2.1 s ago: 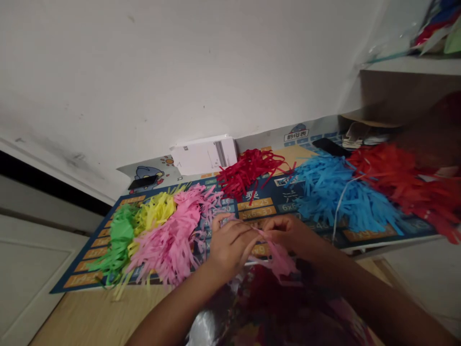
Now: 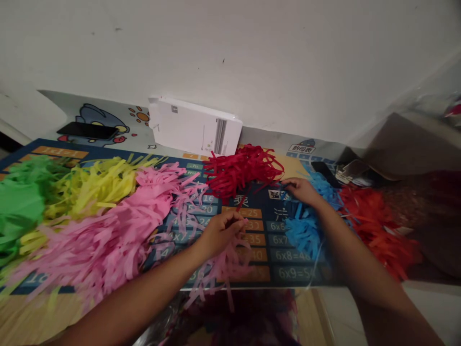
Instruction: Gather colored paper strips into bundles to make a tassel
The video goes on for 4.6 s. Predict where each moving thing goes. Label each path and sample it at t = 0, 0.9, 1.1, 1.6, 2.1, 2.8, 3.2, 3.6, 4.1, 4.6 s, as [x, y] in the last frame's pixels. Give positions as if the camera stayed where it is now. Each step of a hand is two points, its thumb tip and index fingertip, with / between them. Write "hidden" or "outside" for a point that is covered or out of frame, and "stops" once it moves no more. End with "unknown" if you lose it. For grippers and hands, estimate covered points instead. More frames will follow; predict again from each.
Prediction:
pink paper tassel: [225, 259] [226, 266] [226, 269] [242, 269] [239, 267] [237, 268] [241, 273] [241, 255] [243, 261] [238, 268]
white string: [320, 245] [320, 245] [320, 245] [320, 245] [320, 245] [320, 245] [320, 245] [320, 245] [320, 245] [339, 223]
left hand: [249, 221]/[243, 228] [254, 219]/[251, 221] [252, 221]/[251, 222] [261, 246]/[255, 247] [257, 245]/[255, 249] [262, 261]/[257, 253] [266, 266]/[258, 261] [266, 267]/[267, 268] [253, 249]/[256, 250] [249, 237]/[246, 242]
right hand: [286, 187]/[279, 185] [291, 189]/[285, 185] [290, 194]/[284, 192] [273, 251]/[268, 247] [264, 245]/[264, 239] [263, 255]/[259, 246] [268, 257]/[264, 260] [274, 262]/[269, 267] [359, 195]/[351, 200] [373, 194]/[372, 201]

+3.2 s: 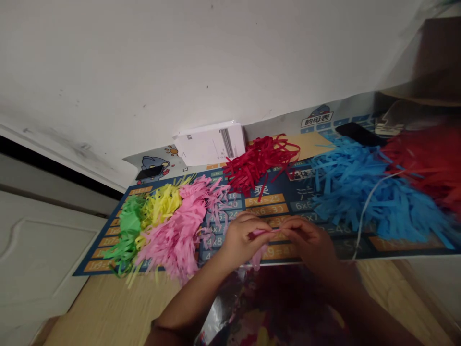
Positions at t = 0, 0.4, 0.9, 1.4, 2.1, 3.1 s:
pink paper tassel: [259, 243] [256, 230] [261, 235] [258, 241] [277, 263] [254, 250]
white string: [367, 201] [367, 201] [367, 201] [375, 182] [276, 205] [263, 233]
left hand: [278, 234]/[274, 232] [280, 236]/[282, 237] [269, 224]/[272, 225] [263, 215]/[263, 220] [298, 232]/[289, 232] [248, 222]/[245, 222]
right hand: [283, 228]/[281, 232] [287, 231]/[285, 237] [387, 144]/[384, 153] [424, 135]/[428, 144] [276, 213]/[269, 215] [264, 223]/[262, 227]

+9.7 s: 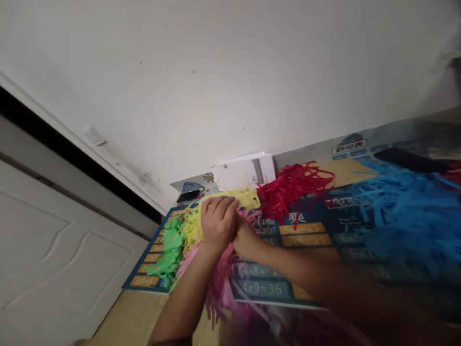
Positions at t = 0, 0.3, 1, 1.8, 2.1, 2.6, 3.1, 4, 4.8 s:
yellow fringed paper tassel: [234, 201] [277, 217] [306, 243] [308, 246] [315, 242] [315, 240] [315, 241] [313, 232] [313, 235]
left hand: [234, 206]/[239, 203] [271, 237]/[281, 230] [332, 277]/[336, 270] [322, 269]/[327, 265] [301, 250]/[305, 254] [296, 237]/[295, 237] [296, 236]/[294, 233] [298, 241]/[301, 240] [298, 232]/[294, 240]
right hand: [228, 228]/[219, 219] [296, 219]/[290, 204] [363, 251]/[364, 236] [372, 258]/[370, 237] [339, 243]/[337, 248] [335, 237]/[337, 241] [333, 235]/[335, 238] [330, 239]/[328, 240] [329, 232]/[337, 239]

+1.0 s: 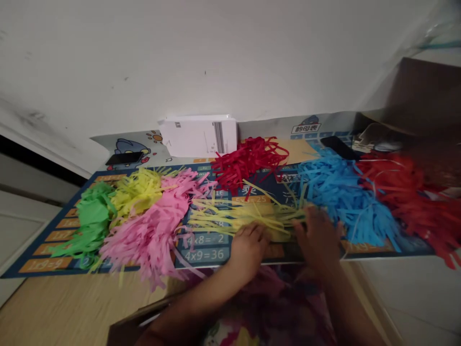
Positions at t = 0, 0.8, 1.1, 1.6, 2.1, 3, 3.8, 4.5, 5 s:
yellow fringed paper tassel: [252, 215] [253, 217] [260, 214] [260, 212] [260, 213] [260, 205] [259, 208] stops
left hand: [267, 241]/[271, 235] [261, 236]/[265, 232] [247, 221]/[250, 224] [245, 209]/[244, 210] [245, 208]/[244, 206] [246, 214]/[248, 212] [247, 205]/[243, 212] [248, 207]/[250, 205] [252, 212]/[251, 209]
right hand: [294, 221]/[298, 208] [299, 226]/[302, 210] [278, 214]/[276, 218] [276, 209]/[276, 212] [275, 207]/[276, 209] [272, 210]/[270, 211] [272, 205]/[278, 210] [274, 202]/[274, 201] [267, 205]/[271, 208]

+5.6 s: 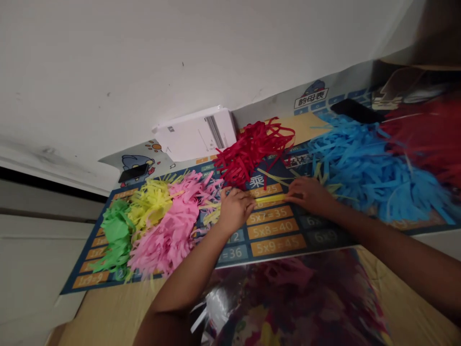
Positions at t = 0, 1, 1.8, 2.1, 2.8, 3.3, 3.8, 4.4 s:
yellow fringed paper tassel: [269, 200] [267, 199] [270, 203] [272, 203] [273, 203] [274, 204] [268, 194] [278, 249]
left hand: [255, 202]/[256, 203] [261, 204]/[264, 206] [260, 206]/[259, 208] [258, 207]/[257, 209] [258, 207]/[256, 208] [258, 205]/[260, 204] [269, 206]/[267, 210] [271, 221]/[272, 216]
right hand: [284, 196]/[287, 198] [277, 197]/[277, 201] [282, 200]/[282, 202] [287, 200]/[291, 202] [289, 198]/[291, 201] [289, 197]/[292, 198] [273, 202]/[275, 205] [277, 226]/[281, 220]

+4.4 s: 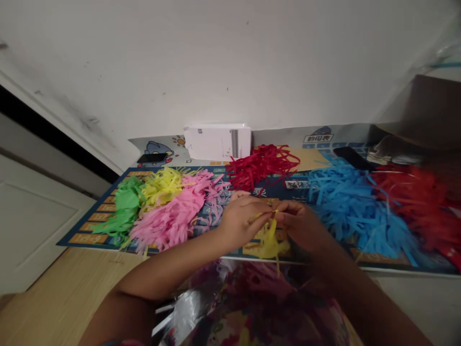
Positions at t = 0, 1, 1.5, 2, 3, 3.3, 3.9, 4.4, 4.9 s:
yellow fringed paper tassel: [271, 235] [259, 227] [255, 215] [254, 216] [246, 242] [246, 243] [261, 241] [262, 238] [256, 236]
left hand: [270, 213]/[271, 211] [262, 223]/[261, 220] [257, 221]/[256, 220] [258, 223]/[263, 225] [251, 211]/[252, 218] [248, 210]/[250, 220] [272, 220]/[273, 223] [271, 227]/[275, 228] [274, 233]/[271, 226]
right hand: [274, 216]/[277, 216] [263, 220]/[268, 220] [266, 219]/[269, 221] [268, 223]/[271, 225] [298, 188]/[293, 188] [301, 185]/[298, 184] [279, 226]/[281, 224] [281, 229]/[282, 232] [276, 233]/[274, 231]

